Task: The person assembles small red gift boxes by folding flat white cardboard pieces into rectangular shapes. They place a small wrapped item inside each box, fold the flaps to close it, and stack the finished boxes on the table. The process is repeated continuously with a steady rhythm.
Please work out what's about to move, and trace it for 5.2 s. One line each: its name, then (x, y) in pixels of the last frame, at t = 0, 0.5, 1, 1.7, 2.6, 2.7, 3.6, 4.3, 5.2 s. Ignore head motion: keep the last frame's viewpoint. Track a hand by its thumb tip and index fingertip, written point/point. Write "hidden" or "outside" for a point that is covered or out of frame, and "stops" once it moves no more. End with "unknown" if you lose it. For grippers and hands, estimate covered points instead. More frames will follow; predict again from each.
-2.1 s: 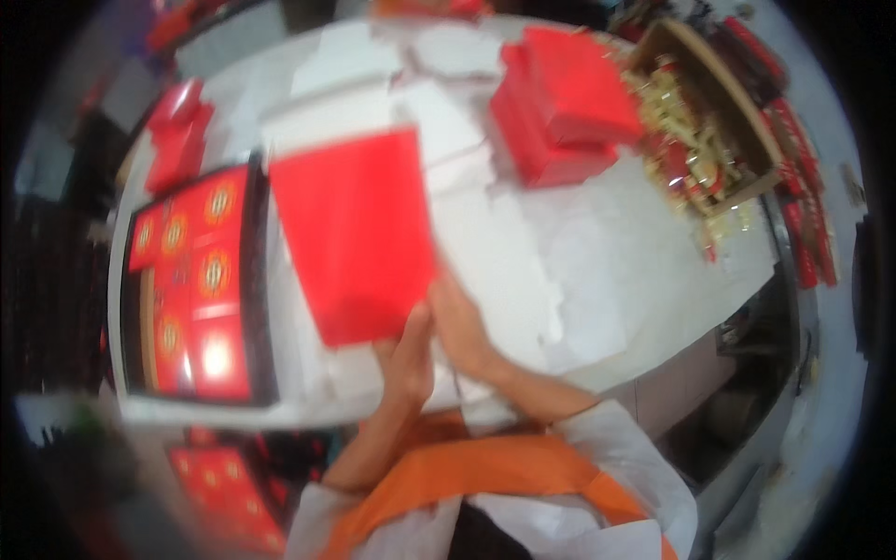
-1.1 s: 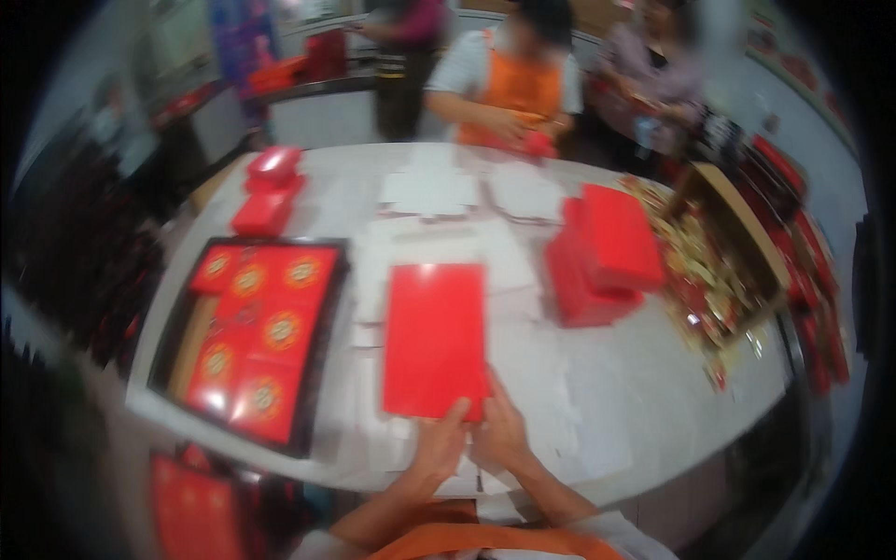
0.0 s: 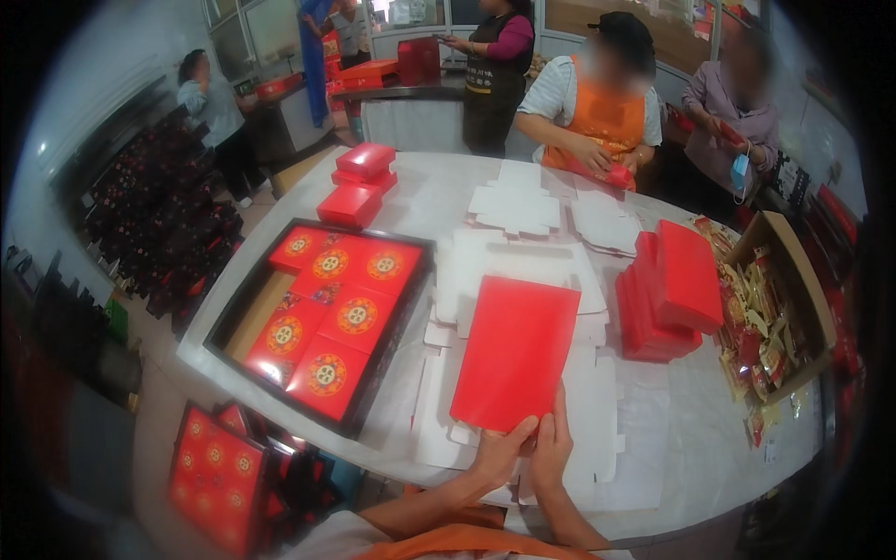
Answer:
red gift box: (518, 353) (542, 367) (501, 453) (500, 482) (506, 479) (506, 480) (510, 480) (488, 392) (500, 406)
left hand: (530, 418)/(529, 399) (539, 434)/(540, 410) (478, 430)/(453, 385) (475, 433)/(475, 423) (491, 425)/(493, 418) (487, 425)/(492, 417) (508, 434)/(499, 420) (440, 396)/(424, 367) (445, 407)/(429, 380)
right hand: (552, 414)/(558, 384) (558, 409)/(576, 376) (525, 482)/(557, 434) (555, 440)/(543, 435) (556, 424)/(549, 425) (556, 424)/(549, 427) (552, 430)/(546, 427) (736, 331)/(750, 316) (609, 371)/(625, 351)

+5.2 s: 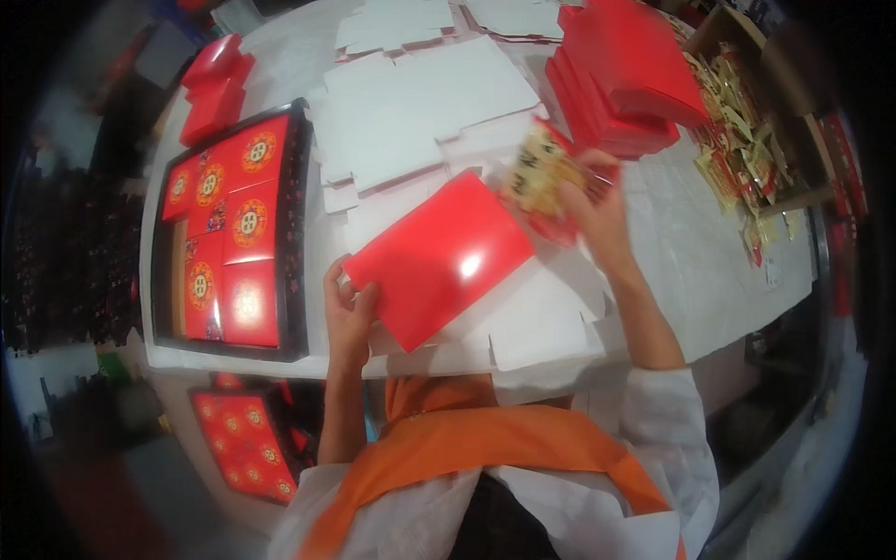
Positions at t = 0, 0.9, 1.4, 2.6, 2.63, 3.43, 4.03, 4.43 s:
red gift box: (440, 259) (458, 254) (500, 319) (467, 365) (466, 362) (468, 366) (475, 350) (477, 339)
left hand: (374, 285)/(349, 258) (396, 282)/(376, 261) (446, 372)/(437, 339) (424, 313)/(400, 297) (425, 312)/(406, 297) (421, 321)/(425, 310) (420, 310)/(430, 283) (417, 285)/(422, 273)
right hand: (562, 187)/(577, 159) (537, 206)/(525, 203) (548, 245)/(538, 232) (508, 304)/(515, 286) (508, 301)/(513, 284) (512, 308)/(507, 311) (518, 306)/(509, 294) (522, 330)/(530, 282)

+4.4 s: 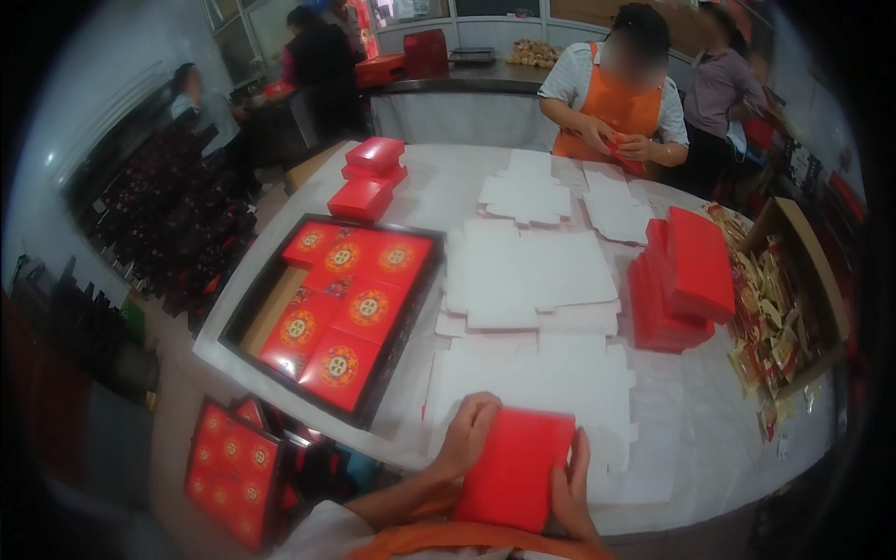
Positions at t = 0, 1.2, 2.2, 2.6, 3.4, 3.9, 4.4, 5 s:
red gift box: (518, 466) (716, 252) stops
red gift box with white inside: (532, 392) (532, 392) (532, 392) (520, 416) (524, 432) (533, 452) (534, 446) (532, 442)
left hand: (490, 409)/(496, 402) (445, 394)/(428, 370) (437, 380)/(429, 369) (442, 397)/(448, 386) (486, 404)/(505, 384) (496, 424)/(481, 417) (517, 439)/(512, 426) (520, 435)/(518, 424)
right hand: (559, 464)/(575, 430) (581, 413)/(591, 382) (566, 412)/(578, 384) (596, 404)/(607, 377) (592, 420)/(585, 409) (584, 415)/(563, 412) (558, 426)/(540, 419) (554, 426)/(539, 416)

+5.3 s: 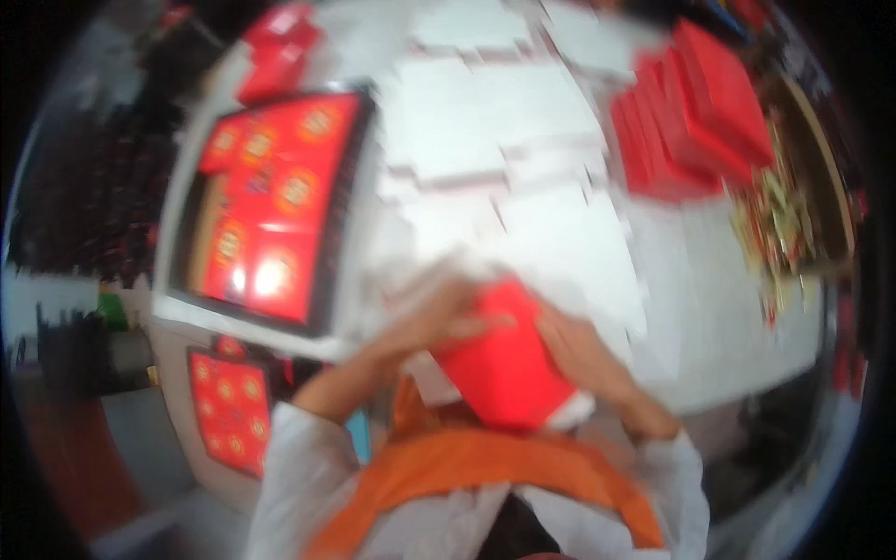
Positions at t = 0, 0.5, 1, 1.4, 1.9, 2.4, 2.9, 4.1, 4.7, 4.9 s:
red gift box with white inside: (504, 353) (507, 339) (541, 186) (473, 184) (475, 183) (474, 192) (472, 192) (475, 191) (550, 300) (528, 349)
left hand: (505, 326)/(504, 306) (512, 301)/(518, 282) (535, 284)/(538, 249) (515, 275)/(507, 253) (508, 259)/(496, 234) (516, 271)/(508, 248) (507, 265)/(497, 237) (509, 269)/(495, 242) (480, 414)/(491, 412) (445, 331)/(439, 285)
right hand: (540, 322)/(527, 284) (540, 319)/(529, 270) (571, 245)/(590, 207) (536, 248)/(540, 200) (555, 255)/(548, 216) (557, 255)/(535, 227) (542, 275)/(543, 236) (527, 295)/(544, 246) (614, 292)/(637, 246) (589, 321)/(609, 267)

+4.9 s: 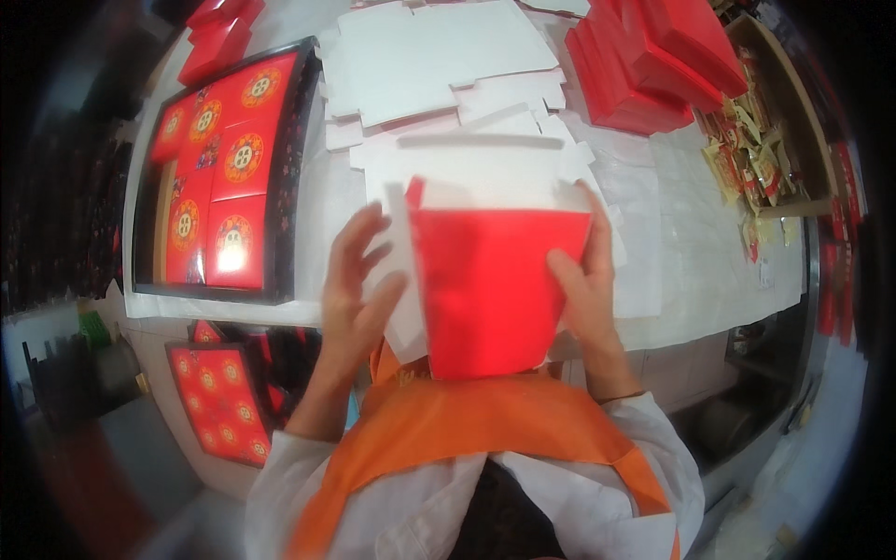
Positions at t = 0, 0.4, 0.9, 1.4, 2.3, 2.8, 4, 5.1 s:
red gift box with white inside: (497, 287) (484, 313) (486, 306) (486, 305) (494, 303) (407, 195) (434, 201) (470, 327)
yellow wrapped snack packet: hidden hidden hidden hidden hidden (731, 174) (553, 155) hidden
left hand: (399, 273)/(388, 225) (435, 260)/(435, 253) (449, 250)/(421, 232) (446, 251)/(450, 246) (453, 262)/(437, 250) (334, 189)/(317, 158) (359, 220)/(314, 183) (430, 303)/(419, 264)
right hand: (558, 248)/(575, 189) (547, 249)/(534, 237) (552, 240)/(551, 226) (544, 237)/(533, 232) (521, 250)/(519, 250) (719, 195)/(733, 188) (594, 148)/(580, 139) (525, 246)/(520, 245)

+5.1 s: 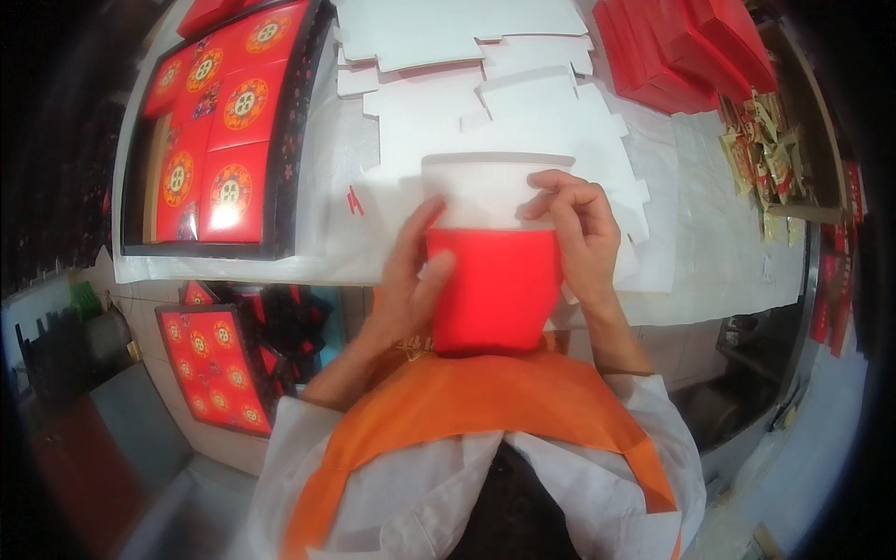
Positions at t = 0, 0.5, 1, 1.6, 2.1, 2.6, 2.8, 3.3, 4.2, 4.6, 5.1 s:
red gift box with white inside: (493, 287) (502, 275) (502, 273) (502, 274) (544, 215) hidden hidden (748, 14) (742, 10) stops
flat white cardboard blank: (546, 140) (546, 140) (546, 140) (546, 140) (546, 140) (546, 140) (546, 140) (546, 140) (481, 165) (465, 155) (472, 152)
left hand: (449, 259)/(440, 217) (453, 227)/(428, 204) (459, 214)/(463, 207) (459, 224)/(459, 221) (498, 265)/(455, 202) (699, 60)/outside (706, 40)/outside (725, 80)/(715, 7) (355, 168)/(333, 141) (373, 163)/(344, 137) (354, 147)/(346, 139)
right hand: (556, 206)/(551, 204) (565, 217)/(575, 205) (565, 203)/(558, 200) (555, 222)/(553, 231) (600, 159)/(598, 142) (775, 130)/(805, 104) unknown

